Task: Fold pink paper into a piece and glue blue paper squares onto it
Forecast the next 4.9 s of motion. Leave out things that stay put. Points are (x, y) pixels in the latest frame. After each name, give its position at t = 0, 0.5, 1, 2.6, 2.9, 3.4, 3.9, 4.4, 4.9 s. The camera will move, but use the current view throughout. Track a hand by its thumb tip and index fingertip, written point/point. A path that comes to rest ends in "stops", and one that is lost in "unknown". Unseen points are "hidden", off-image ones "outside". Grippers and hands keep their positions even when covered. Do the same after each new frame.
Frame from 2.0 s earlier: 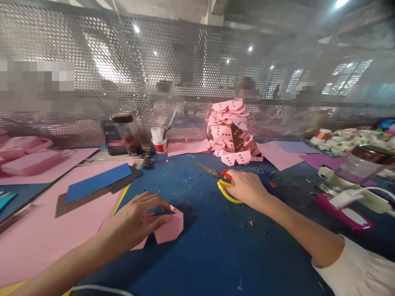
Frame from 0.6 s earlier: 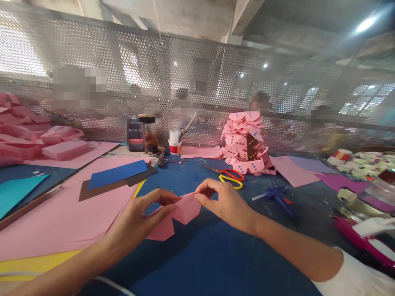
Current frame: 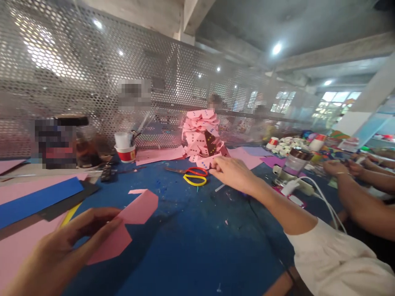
pink folded paper piece: (124, 228) (125, 222) (118, 219) hidden (119, 225) stops
blue hot glue gun: (235, 183) (234, 181) (240, 163) (179, 175) (177, 178) (165, 203) (166, 210) stops
right hand: (211, 170)/(214, 170) (235, 187)/(240, 181) (242, 165)/(239, 164) (174, 188)/(176, 189) (173, 191)/(174, 193) (163, 216)/(168, 214) (171, 221)/(168, 216) stops

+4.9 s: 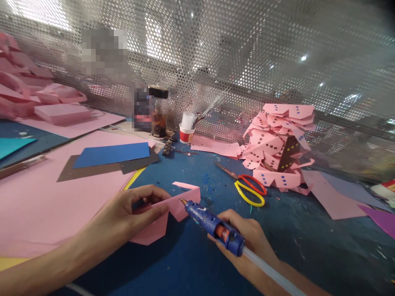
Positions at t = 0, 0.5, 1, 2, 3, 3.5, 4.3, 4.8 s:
blue hot glue gun: (216, 227) (216, 228) (216, 230) (216, 230) (242, 183) (234, 184) (229, 183) (227, 182)
left hand: (175, 202)/(174, 207) (174, 202)/(174, 208) (174, 202)/(174, 208) (175, 200)/(174, 207) (169, 199)/(166, 202) (169, 201)/(165, 201) stops
right hand: (217, 240)/(216, 234) (216, 241)/(217, 235) (218, 242)/(218, 235) (220, 243)/(218, 236) (229, 195)/(230, 203) (228, 195)/(227, 197) (223, 192)/(221, 191) (222, 192)/(221, 191)

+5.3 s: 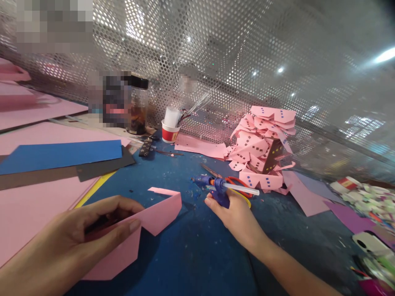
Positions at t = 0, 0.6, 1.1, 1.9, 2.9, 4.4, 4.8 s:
pink folded paper piece: (140, 229) (140, 228) (140, 229) (135, 222) (135, 226) (134, 223) (134, 222)
blue hot glue gun: (215, 187) (215, 187) (214, 186) (222, 211) (205, 247) (205, 244) (205, 240)
small blue paper square: hidden hidden hidden (175, 183) (157, 208) (155, 203) (155, 202)
left hand: (142, 218)/(140, 218) (141, 218)/(138, 218) (141, 217)/(140, 219) (142, 207)/(139, 213) (142, 214)/(143, 216) (141, 210)/(142, 215) (141, 209)/(141, 212)
right hand: (208, 197)/(207, 197) (207, 197)/(207, 195) (207, 198)/(206, 195) (209, 226)/(209, 222) (200, 258)/(199, 247) (200, 253)/(199, 247) (204, 250)/(202, 245)

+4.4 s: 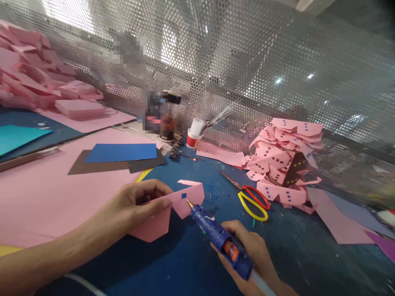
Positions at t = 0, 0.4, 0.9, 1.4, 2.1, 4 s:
right hand: (217, 246)/(217, 240) (220, 245)/(219, 240) (219, 246)/(220, 242) (219, 245)/(221, 242) (218, 245)/(222, 243) (222, 246)/(224, 246)

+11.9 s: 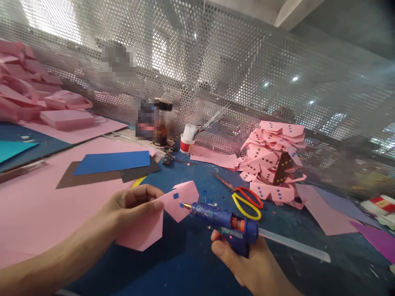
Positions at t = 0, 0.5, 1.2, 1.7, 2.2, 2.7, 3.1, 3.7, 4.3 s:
pink folded paper piece: (161, 213) (161, 216) (162, 216) (162, 217) (162, 218) (162, 220) (161, 222) (159, 218) (160, 217)
blue hot glue gun: (226, 223) (224, 226) (218, 240) (211, 249) (207, 253) (203, 258) (202, 260) (203, 257) (205, 260)
small blue paper square: (176, 196) (177, 198) (177, 198) (178, 200) (179, 202) (179, 203) (178, 206) (176, 201) (176, 200)
left hand: (166, 200)/(162, 204) (165, 204)/(162, 208) (166, 203)/(162, 207) (168, 204)/(164, 207) (168, 205)/(165, 208) (169, 206)/(165, 211) (168, 206)/(165, 212) (164, 205)/(164, 209) (166, 205)/(164, 207)
right hand: (212, 242)/(211, 239) (215, 242)/(214, 240) (222, 249)/(217, 238) (219, 254)/(214, 239) (227, 265)/(214, 239) (230, 263)/(214, 236) (233, 251)/(214, 235) (230, 262)/(214, 233) (214, 275)/(212, 246)

